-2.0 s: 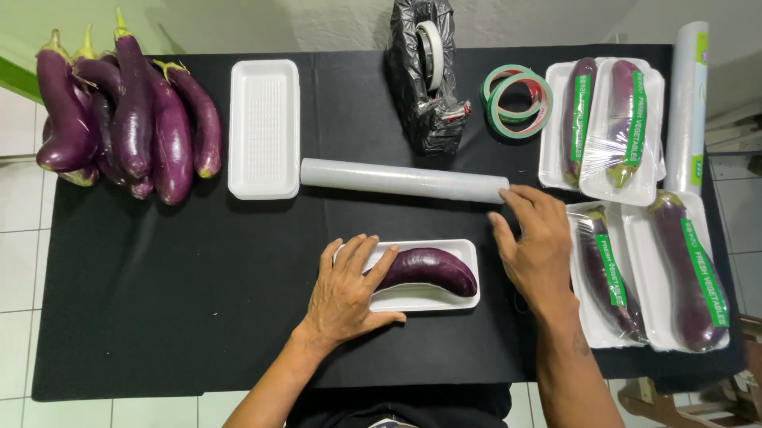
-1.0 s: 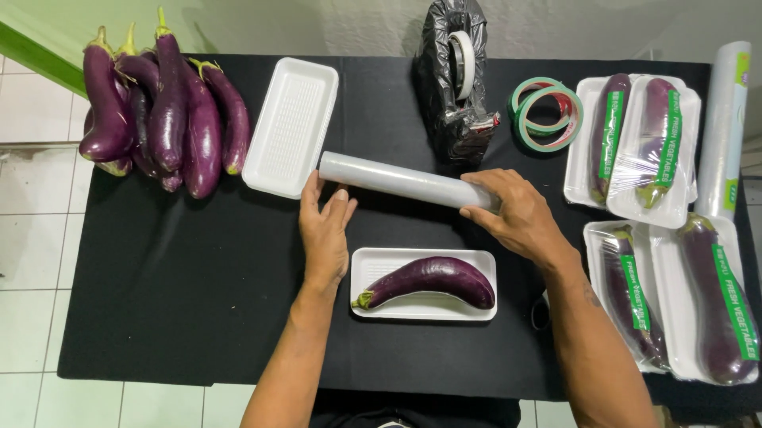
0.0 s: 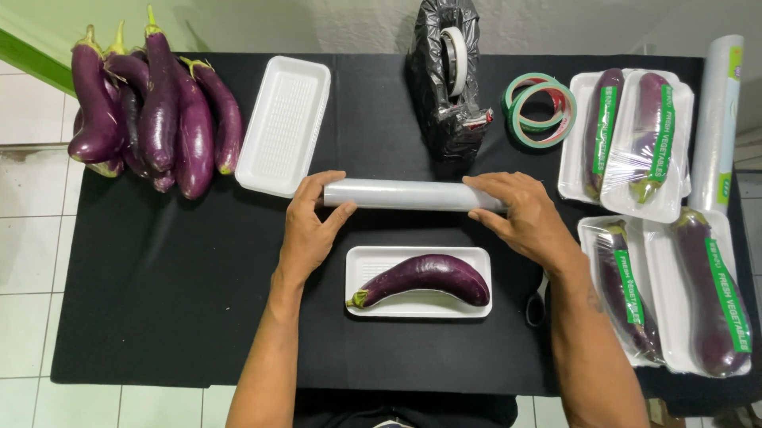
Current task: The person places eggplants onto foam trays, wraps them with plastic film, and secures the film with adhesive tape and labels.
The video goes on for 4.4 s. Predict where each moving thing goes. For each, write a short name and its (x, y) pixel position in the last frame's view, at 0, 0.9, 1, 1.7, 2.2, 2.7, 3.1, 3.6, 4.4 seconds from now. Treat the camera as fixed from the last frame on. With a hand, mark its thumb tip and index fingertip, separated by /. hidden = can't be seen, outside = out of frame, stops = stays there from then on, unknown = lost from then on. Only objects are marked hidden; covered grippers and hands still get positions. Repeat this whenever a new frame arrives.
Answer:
clear plastic film roll: (414, 195) (430, 187) (429, 188) (429, 191) stops
left hand: (356, 202)/(343, 172) (340, 196)/(331, 170) (341, 197)/(336, 174) (349, 201)/(341, 179) (352, 202)/(342, 180) (352, 202)/(342, 180) (352, 203)/(343, 181) (350, 201)/(344, 181) (355, 197)/(341, 179)
right hand: (469, 212)/(463, 182) (526, 199)/(536, 178) (528, 194)/(532, 178) (487, 201)/(492, 192) (482, 203)/(486, 195) (484, 204)/(489, 199) (484, 202)/(485, 207) (505, 194)/(526, 176) (478, 213)/(512, 173)

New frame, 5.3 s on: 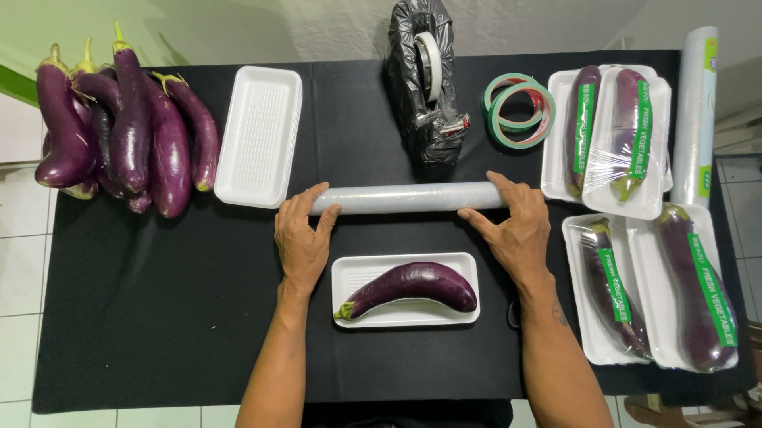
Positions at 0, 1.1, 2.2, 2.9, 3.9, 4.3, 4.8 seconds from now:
clear plastic film roll: (410, 197) (403, 198) (405, 198) (404, 199) (405, 197) (407, 198) (390, 191)
left hand: (341, 204)/(327, 187) (331, 204)/(320, 196) (334, 215)/(319, 195) (327, 210)/(321, 196) (314, 216)/(319, 191) (323, 210)/(320, 192) (345, 194)/(307, 142)
right hand: (462, 212)/(493, 176) (440, 226)/(429, 218) (418, 208)/(426, 185) (417, 206)/(425, 184) (415, 212)/(425, 181) (419, 209)/(427, 182) (443, 190)/(436, 194)

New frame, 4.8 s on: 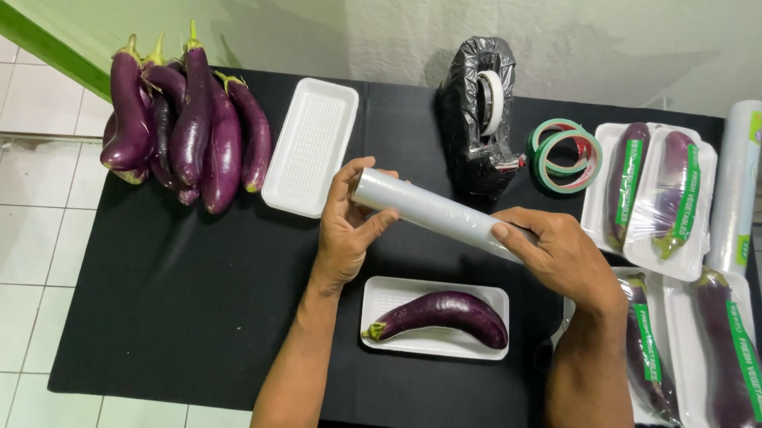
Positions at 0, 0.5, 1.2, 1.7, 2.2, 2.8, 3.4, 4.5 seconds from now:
clear plastic film roll: (443, 218) (473, 192) (457, 191) (451, 193) (468, 195) (460, 196) (454, 203) (448, 190)
left hand: (400, 215)/(371, 159) (431, 211)/(403, 123) (443, 211)/(436, 166) (435, 219)/(423, 161) (445, 216)/(443, 171) (446, 220)/(442, 174) (448, 232)/(448, 180) (377, 179)/(360, 123)
right hand: (495, 223)/(483, 226) (459, 213)/(478, 184) (435, 208)/(452, 184) (437, 217)/(462, 178) (437, 212)/(453, 217) (436, 216)/(451, 206) (460, 210)/(468, 208) (507, 246)/(539, 180)

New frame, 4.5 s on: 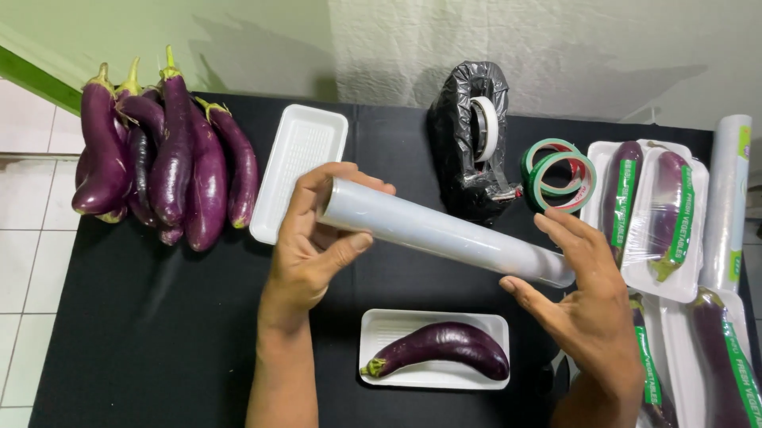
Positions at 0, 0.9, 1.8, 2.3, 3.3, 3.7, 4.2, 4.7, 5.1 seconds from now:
clear plastic film roll: (445, 234) (419, 224) (415, 225) (410, 229) (391, 208) (373, 215) (378, 233) (391, 252) (386, 249)
left hand: (373, 232)/(352, 174) (270, 179)/(280, 168) (266, 175)/(273, 160) (264, 179)/(267, 175) (379, 200)/(351, 158) (376, 232)/(353, 178) (409, 259)/(383, 212) (431, 274)/(414, 232) (429, 270)/(405, 227)
right hand: (507, 283)/(538, 217) (531, 251)/(534, 231) (510, 279)/(540, 229) (521, 249)/(533, 230) (489, 293)/(501, 236) (503, 257)/(526, 236) (485, 262)/(498, 246) (485, 254)/(502, 247) (481, 248)/(500, 233)

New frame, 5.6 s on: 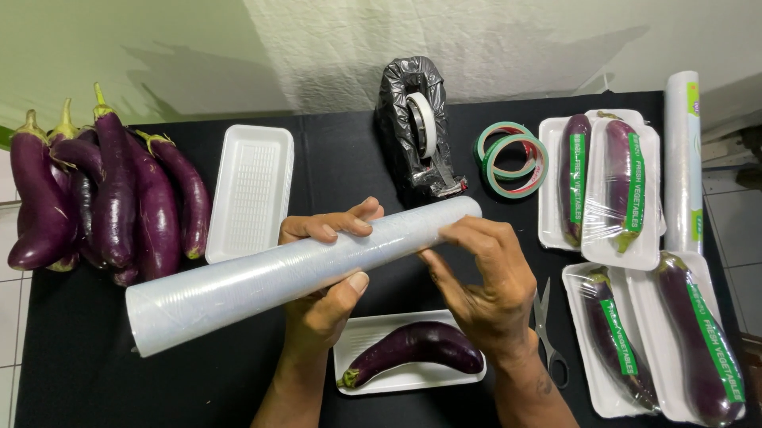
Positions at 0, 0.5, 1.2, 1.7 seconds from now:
clear plastic film roll: (319, 265) (320, 257) (320, 248) (313, 241)
left hand: (362, 279)/(332, 241) (361, 271)/(332, 231) (365, 264)/(339, 225) (366, 270)/(351, 226)
right hand: (425, 249)/(446, 230) (434, 248)/(434, 239) (433, 253)/(436, 246) (428, 263)/(430, 269)

